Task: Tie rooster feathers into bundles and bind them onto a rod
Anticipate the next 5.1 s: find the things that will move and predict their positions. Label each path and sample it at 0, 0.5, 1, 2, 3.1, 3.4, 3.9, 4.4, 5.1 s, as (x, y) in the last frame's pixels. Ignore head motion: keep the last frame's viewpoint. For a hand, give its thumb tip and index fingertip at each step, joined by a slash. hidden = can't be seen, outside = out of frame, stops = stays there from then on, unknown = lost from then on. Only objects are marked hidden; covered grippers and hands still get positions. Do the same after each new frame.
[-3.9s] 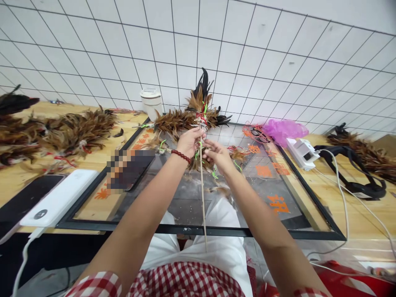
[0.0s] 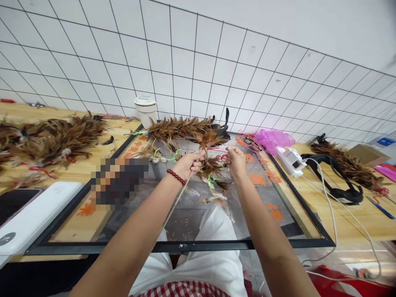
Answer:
thin wooden rod: (173, 210) (175, 209) (171, 226) (176, 222) (187, 223) (189, 222) (185, 219) (193, 221) (193, 218)
black feather bundle: (221, 130) (201, 123) (225, 139) (231, 138) (195, 137) (194, 136) (199, 137) (202, 139) (210, 144)
brown feather bundle with green tie: (210, 140) (188, 130) (228, 156) (234, 155) (220, 157) (230, 155) (235, 162) stops
long red string: (217, 149) (249, 145) hidden hidden hidden hidden hidden hidden hidden
left hand: (205, 150)/(203, 154) (188, 146)/(187, 148) (218, 159)/(212, 156) (222, 165)/(214, 169) (209, 153)/(201, 156) (206, 150)/(197, 154) (207, 153)/(200, 155) (207, 152)/(202, 155) (206, 155)/(198, 156)
right hand: (228, 147)/(228, 150) (251, 145)/(251, 148) (212, 152)/(210, 156) (220, 148)/(222, 155) (209, 158)/(210, 161) (220, 152)/(223, 148) (211, 158)/(211, 159) (203, 162)/(206, 160) (210, 155)/(215, 158)

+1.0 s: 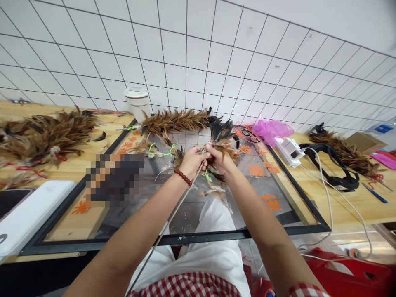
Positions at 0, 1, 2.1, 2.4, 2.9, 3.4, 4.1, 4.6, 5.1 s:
thin wooden rod: (169, 220) (175, 215) (184, 216) (186, 215) (182, 212) (190, 214) (191, 211) (191, 206) (192, 211)
black feather bundle: (221, 131) (228, 130) (190, 129) (189, 129) (194, 129) (197, 131) (206, 137) (211, 126) (213, 129)
brown feather bundle with green tie: (224, 148) (230, 147) (216, 150) (227, 147) (232, 154) stops
short red string: hidden hidden hidden hidden hidden (200, 154) (202, 152) (207, 143) (206, 146)
left hand: (214, 152)/(208, 149) (219, 158)/(211, 162) (205, 146)/(197, 150) (202, 143)/(193, 148) (203, 146)/(196, 149) (203, 145)/(198, 149) (202, 149)/(194, 150) (203, 144)/(197, 148) (212, 156)/(200, 153)
right hand: (207, 145)/(207, 149) (216, 140)/(219, 148) (205, 151)/(207, 155) (216, 145)/(220, 140) (208, 151)/(208, 153) (199, 155)/(202, 153) (207, 148)/(212, 151) (207, 149)/(210, 150) (207, 146)/(210, 147)

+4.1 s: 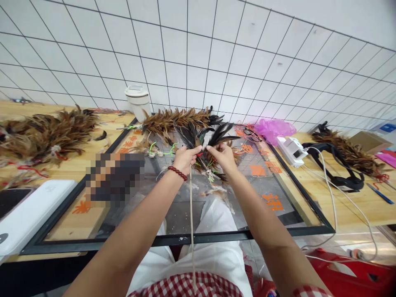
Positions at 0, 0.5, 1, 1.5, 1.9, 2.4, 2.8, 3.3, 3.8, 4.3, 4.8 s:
thin wooden rod: (192, 211) (192, 206) (193, 211) (190, 207) (190, 208) (189, 210) (195, 208) (200, 187) (279, 172) (299, 189) (299, 189)
black feather bundle: (207, 136) (213, 125) (215, 128) (217, 133) (212, 142) (218, 141) (219, 133) (214, 147) (219, 144) stops
short red string: (203, 151) (208, 142) (207, 145) (207, 146) (207, 147) (253, 143) hidden hidden hidden hidden hidden
left hand: (203, 148)/(195, 149) (204, 143)/(198, 147) (213, 155)/(201, 152) (212, 154)/(204, 152) (213, 159)/(208, 152) (211, 155)/(206, 149) (207, 150)/(204, 146) (178, 134)/(188, 138) (180, 130)/(185, 133) (179, 145)/(180, 142) (191, 155)/(187, 146)

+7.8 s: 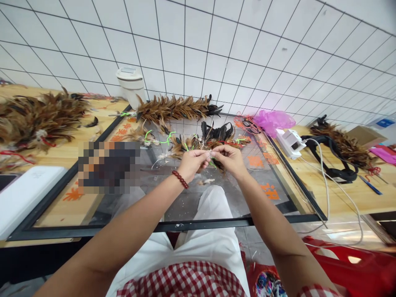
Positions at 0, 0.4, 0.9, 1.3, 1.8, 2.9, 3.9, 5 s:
small whitish fluffy feather: (210, 154) (212, 157) (203, 149) (207, 151) (211, 154) (209, 160) (203, 152) (208, 155)
left hand: (214, 153)/(212, 155) (219, 158)/(215, 161) (208, 148)/(206, 151) (211, 151)/(211, 151) (214, 154)/(213, 156) (211, 158)/(212, 163) (204, 151)/(203, 155) (209, 153)/(208, 157)
right hand: (212, 153)/(213, 153) (218, 151)/(218, 153) (235, 167)/(239, 169) (217, 158)/(214, 161) (214, 155)/(212, 149) (216, 167)/(214, 168) (205, 164)/(202, 166) (213, 153)/(215, 155)

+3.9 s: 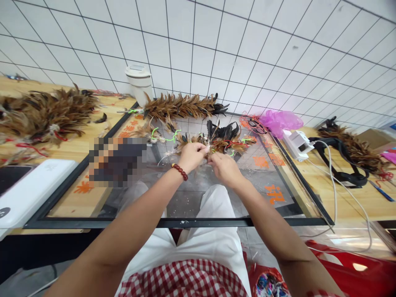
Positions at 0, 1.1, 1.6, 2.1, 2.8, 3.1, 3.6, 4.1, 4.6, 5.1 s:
small whitish fluffy feather: (208, 150) (213, 154) (217, 159) (217, 156) (218, 162) (213, 147) (178, 124) (197, 142) stops
left hand: (210, 149)/(208, 153) (215, 151)/(213, 155) (221, 157)/(217, 161) (218, 157)/(216, 159) (223, 161)/(219, 163) (215, 146)/(213, 149) (179, 120)/(181, 126) (200, 139)/(200, 142) stops
right hand: (210, 163)/(207, 164) (219, 152)/(220, 154) (219, 156)/(217, 155) (218, 152)/(218, 153) (218, 155)/(217, 156) (222, 149)/(221, 148) (240, 147)/(238, 146) (229, 146)/(231, 141) (221, 142)/(220, 140) (249, 133)/(247, 131)

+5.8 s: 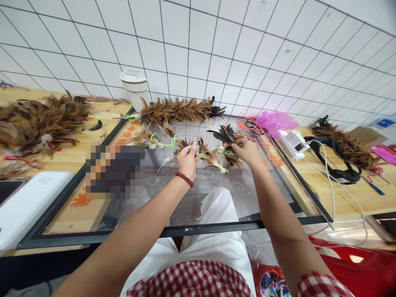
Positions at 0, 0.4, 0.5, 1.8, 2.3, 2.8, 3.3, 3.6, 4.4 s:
small whitish fluffy feather: (196, 147) (192, 147) (195, 147) (157, 133) (161, 134) (172, 136) (196, 147) stops
dark brown feather bundle with green tie: (219, 164) (225, 161) (231, 154) stops
brown feather bundle with red tie: (209, 156) (209, 156) (209, 156) (192, 148) (202, 152) (210, 146) (216, 143) (210, 160) (210, 160)
left hand: (198, 143)/(199, 148) (196, 142)/(197, 148) (197, 142)/(197, 148) (156, 130)/(160, 132) (162, 130)/(165, 136) (176, 135)/(177, 137) (198, 141)/(197, 145) stops
right hand: (233, 143)/(235, 143) (220, 151)/(220, 152) (231, 143)/(229, 144) (196, 146)/(195, 145) (208, 154)/(198, 149) (217, 141)/(213, 135) (219, 140)/(215, 142) (213, 144)/(209, 144) (206, 140)/(206, 142)

